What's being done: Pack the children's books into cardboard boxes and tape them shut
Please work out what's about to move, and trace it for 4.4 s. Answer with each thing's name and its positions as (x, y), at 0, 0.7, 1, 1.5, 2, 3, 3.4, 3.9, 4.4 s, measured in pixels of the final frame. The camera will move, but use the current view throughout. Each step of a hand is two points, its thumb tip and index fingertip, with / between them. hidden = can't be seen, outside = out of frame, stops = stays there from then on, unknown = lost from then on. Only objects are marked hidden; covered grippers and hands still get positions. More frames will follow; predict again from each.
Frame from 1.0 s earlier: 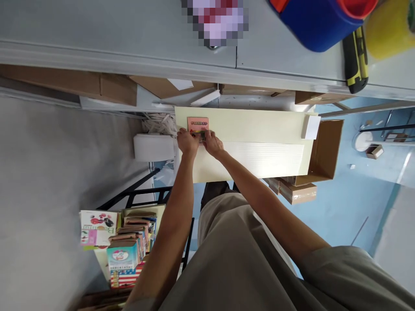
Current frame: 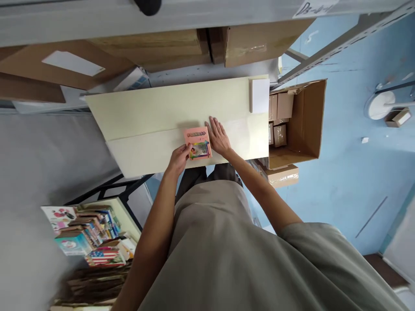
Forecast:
small pink children's book: (198, 143) (227, 140) (225, 140) (223, 138) (224, 138) (216, 142) (207, 143) (205, 144) (183, 138)
translucent white foam wrapping sheet: (182, 149) (181, 147) (178, 149) (173, 149) (171, 149) (157, 147) (153, 149) (156, 153) (145, 152)
left hand: (195, 142)/(194, 147) (222, 142)/(222, 145) (220, 144)/(219, 144) (218, 138)/(216, 141) (223, 139)/(215, 136) (218, 154)/(217, 151) (203, 154)/(202, 153) (197, 150)/(197, 144) (180, 138)/(180, 134)
right hand: (208, 137)/(206, 123) (244, 137)/(245, 138) (245, 137)/(245, 140) (225, 142)/(224, 144) (231, 135)/(233, 133) (206, 117)/(214, 119) (197, 129)/(204, 127) (214, 139)/(217, 136) (188, 134)/(189, 130)

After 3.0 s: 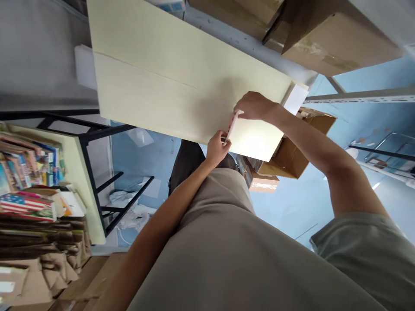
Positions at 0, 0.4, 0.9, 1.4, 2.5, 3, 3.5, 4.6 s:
small pink children's book: (232, 127) (219, 124) (218, 124) (200, 106) (221, 114) (237, 117) (239, 117) (247, 117)
translucent white foam wrapping sheet: (165, 101) (157, 100) (160, 107) (149, 101) (168, 106) (174, 99) (177, 101) (175, 97)
left hand: (227, 140)/(228, 137) (209, 134)/(208, 132) (206, 126)/(208, 119) (194, 104)/(195, 101) (104, 79)/(103, 75) (118, 65)/(105, 46) (188, 114)/(192, 102) (225, 115)/(234, 105)
right hand: (232, 97)/(238, 104) (214, 105)/(222, 106) (228, 124)/(232, 122) (206, 105)/(210, 102) (230, 114)/(236, 114) (246, 113)/(251, 114) (251, 114)/(250, 113) (248, 112)/(255, 99)

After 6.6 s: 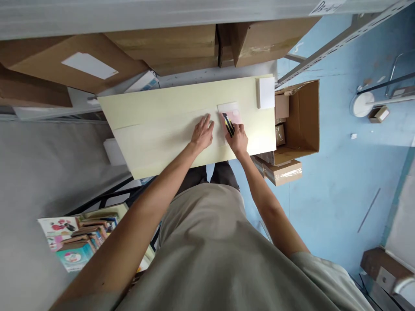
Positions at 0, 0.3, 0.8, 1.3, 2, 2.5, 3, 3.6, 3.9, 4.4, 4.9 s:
yellow and black utility knife: (229, 125) (220, 117) (220, 116) (224, 131) (230, 141) (220, 112) (221, 115) (223, 120) (211, 54) outside outside
left hand: (213, 135)/(215, 121) (210, 131)/(216, 114) (216, 132)/(217, 114) (216, 134)/(215, 116) (217, 133)/(215, 114) (218, 135)/(216, 113) (218, 135)/(216, 113) (215, 132)/(214, 114) (206, 95)/(211, 74) (193, 59)/(191, 26) (220, 148)/(221, 127)
right hand: (230, 133)/(231, 125) (223, 126)/(223, 118) (224, 122)/(223, 118) (228, 136)/(226, 133) (238, 145)/(233, 142) (221, 117)/(221, 113) (221, 120)/(222, 115) (228, 128)/(227, 123) (213, 71)/(215, 59) outside (238, 122)/(244, 119)

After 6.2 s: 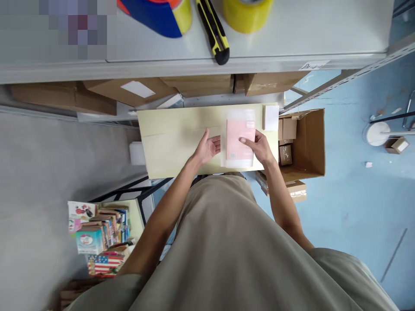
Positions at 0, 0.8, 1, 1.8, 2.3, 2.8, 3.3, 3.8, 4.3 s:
small pink children's book: (240, 140) (111, 145) (112, 156) (107, 148) (135, 152) (153, 135) stops
left hand: (220, 132)/(225, 138) (145, 163)/(146, 150) (131, 168)/(136, 152) (129, 160)/(130, 158) (127, 150)/(141, 151) (148, 139)/(150, 138) (137, 166)/(140, 165) (133, 241)/(143, 237) (120, 300)/(129, 284)
right hand: (238, 138)/(240, 134) (110, 155)/(137, 156) (116, 153)/(146, 161) (103, 164)/(125, 151) (127, 151)/(143, 150) unknown

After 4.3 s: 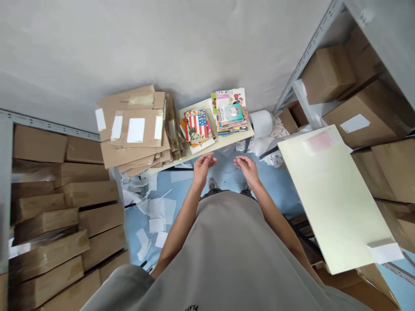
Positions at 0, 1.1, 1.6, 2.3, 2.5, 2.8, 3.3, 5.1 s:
small cardboard box with white labels: (136, 128) (139, 132) (173, 115) (212, 110) (199, 96) (226, 79) (247, 146) (347, 191)
large flattened cardboard box: (117, 143) (117, 143) (117, 143) (170, 134) (152, 127) (131, 128) (107, 127) hidden
left hand: (212, 155)/(213, 155) (124, 143)/(128, 142) (146, 137)/(155, 134) (177, 172)/(185, 157) (159, 164)/(164, 151) (146, 162)/(147, 149) (197, 128)/(195, 113) (353, 174)/(343, 167)
right hand: (236, 158)/(235, 159) (129, 150)/(143, 152) (205, 156)/(217, 152) (195, 137)/(205, 132) (182, 129)/(196, 121) (208, 120)/(221, 111) (261, 169)/(270, 159) (388, 216)/(374, 208)

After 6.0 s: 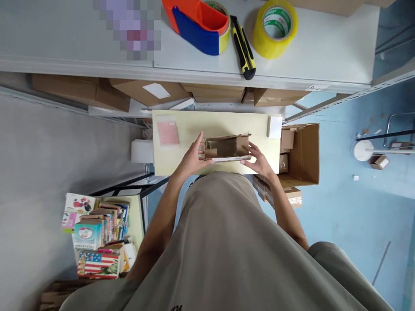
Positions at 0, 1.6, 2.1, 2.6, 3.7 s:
small cardboard box with white labels: (226, 148) (227, 153) (225, 142) (229, 147) (219, 156)
left hand: (213, 161)/(202, 133) (212, 152)/(213, 148) (207, 141)/(208, 137) (212, 149)/(211, 138) (188, 58)/(192, 45)
right hand: (241, 159)/(242, 146) (245, 153)/(244, 161) (245, 141)/(243, 148) (247, 144)/(246, 150) (194, 32)/(198, 18)

